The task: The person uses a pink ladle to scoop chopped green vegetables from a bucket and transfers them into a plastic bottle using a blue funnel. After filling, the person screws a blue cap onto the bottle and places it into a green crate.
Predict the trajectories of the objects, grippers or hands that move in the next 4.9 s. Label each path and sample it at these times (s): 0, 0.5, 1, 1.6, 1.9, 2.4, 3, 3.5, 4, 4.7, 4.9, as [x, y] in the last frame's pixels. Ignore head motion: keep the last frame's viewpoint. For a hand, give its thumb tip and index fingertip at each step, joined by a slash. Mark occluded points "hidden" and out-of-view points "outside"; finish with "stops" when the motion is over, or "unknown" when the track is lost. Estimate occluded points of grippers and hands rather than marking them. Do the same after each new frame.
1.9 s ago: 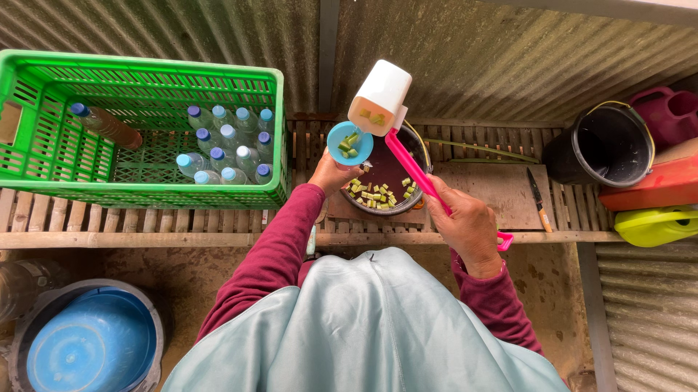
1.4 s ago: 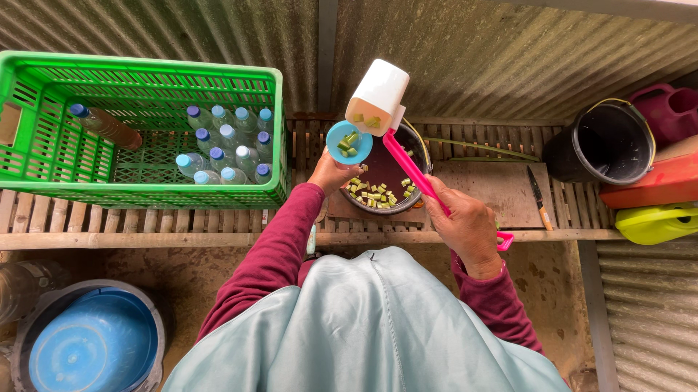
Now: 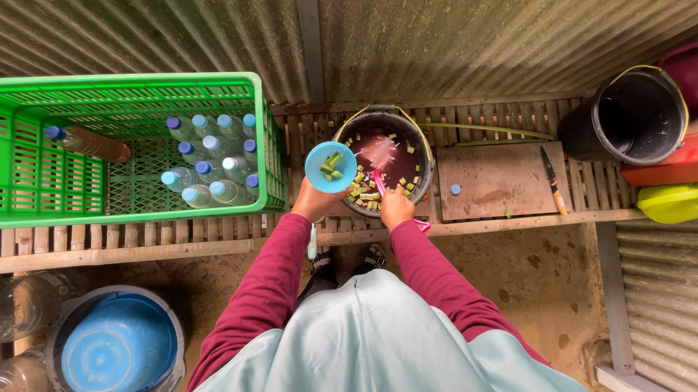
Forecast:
white ladle with pink handle: [377, 177] [373, 180] [375, 189] [380, 205] [380, 205] [380, 205] [380, 205] [370, 190] [379, 188] [401, 191] [403, 190]
blue plastic funnel: [330, 167] [336, 167] [343, 165] [395, 163] [384, 178] [372, 140] [328, 174] [330, 159] [330, 154] [337, 154] [338, 154]
right hand: [388, 200]/[387, 194] [370, 193]/[377, 185] [358, 188]/[354, 186] [411, 160]/[413, 164] [397, 175]/[400, 176] [390, 150]/[390, 141] [357, 193]/[346, 185] [383, 220]/[388, 203] [402, 217]/[407, 204] [433, 217]/[431, 213] [428, 215]/[427, 201]

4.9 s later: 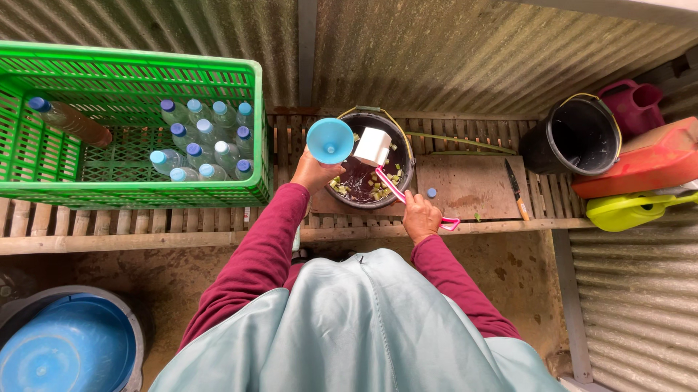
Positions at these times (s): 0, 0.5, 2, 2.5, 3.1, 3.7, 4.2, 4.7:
white ladle with pink handle: [385, 180] [381, 185] [388, 144] stops
right hand: [407, 203]/[407, 190] [395, 209]/[399, 202] [421, 196]/[424, 176] stops

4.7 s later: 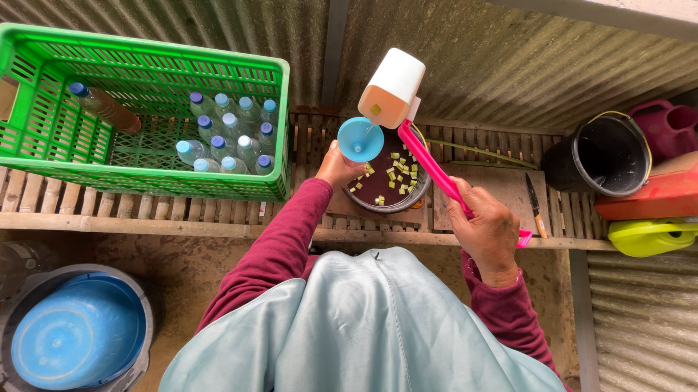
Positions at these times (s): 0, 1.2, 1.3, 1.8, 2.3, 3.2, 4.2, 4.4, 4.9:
white ladle with pink handle: [413, 143] [413, 142] [413, 142] [421, 154] [395, 184] [389, 194] [428, 158] [421, 160] [415, 158]
right hand: [447, 198]/[451, 177] [447, 197]/[452, 176] [446, 197]/[452, 176] [445, 193]/[445, 183] [418, 210]/[417, 200] [404, 221]/[408, 216] [448, 222]/[459, 203] [442, 222]/[452, 203] [437, 221]/[447, 201]

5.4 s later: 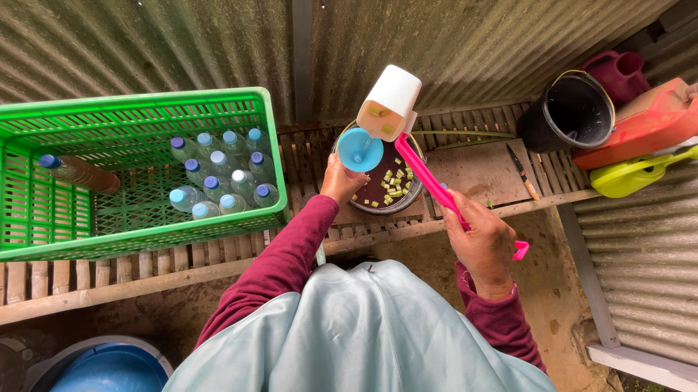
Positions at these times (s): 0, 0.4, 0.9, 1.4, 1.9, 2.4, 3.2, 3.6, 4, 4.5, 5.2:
white ladle with pink handle: [410, 155] [410, 154] [407, 155] [408, 155] [413, 153] [395, 172] [388, 187] [418, 156] [409, 150] [402, 153] [402, 155]
blue plastic funnel: [360, 150] [358, 150] [358, 148] [359, 148] [356, 147] [345, 150] [347, 150] stops
right hand: [445, 208]/[449, 187] [446, 208]/[450, 188] [445, 208]/[449, 189] [444, 206]/[449, 188] [449, 205]/[453, 186] [418, 203]/[420, 191] [405, 210]/[408, 203] [444, 200]/[450, 184] [443, 203]/[447, 183] stops

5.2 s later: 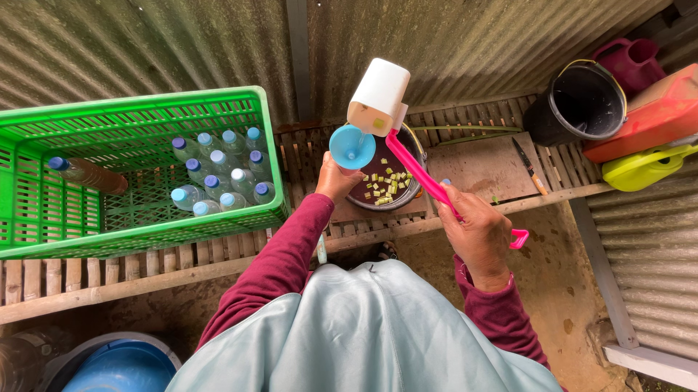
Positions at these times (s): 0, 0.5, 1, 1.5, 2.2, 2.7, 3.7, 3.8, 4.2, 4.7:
white ladle with pink handle: [400, 151] [399, 153] [399, 155] [398, 155] [413, 148] [388, 184] [413, 172] [417, 166] [414, 147] [392, 158]
right hand: [440, 203]/[444, 182] [442, 205]/[445, 186] [442, 207]/[445, 187] [441, 204]/[442, 186] [436, 186]/[442, 174] [407, 204]/[409, 200] [429, 202]/[433, 191] [436, 202]/[440, 190] [445, 202]/[451, 180] [433, 210]/[433, 190]

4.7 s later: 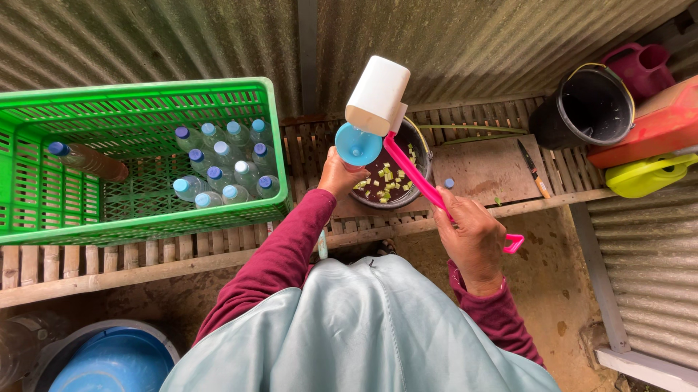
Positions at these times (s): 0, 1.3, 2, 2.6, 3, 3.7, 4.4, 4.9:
white ladle with pink handle: [398, 154] [394, 177] [379, 180] [371, 179] [369, 166] stops
blue plastic funnel: [358, 144] [350, 149] [342, 155] [338, 154] [347, 155] [426, 114] [438, 99] [466, 94]
clear plastic bottle: [353, 168] [349, 175] hidden hidden hidden hidden hidden [412, 129]
left hand: [368, 173]/[356, 149] [364, 179]/[351, 148] [362, 176]/[348, 157] [359, 174]/[346, 153] [365, 174]/[344, 147] [425, 154]/[405, 128] [433, 136]/[411, 117] [430, 139]/[410, 113]
right hand: [438, 208]/[439, 187] [408, 199]/[411, 192] [388, 195]/[389, 194] [371, 202]/[377, 196] [375, 168]/[380, 148] [433, 138]/[436, 128] [447, 121]/[449, 108] [483, 102]/[477, 107]

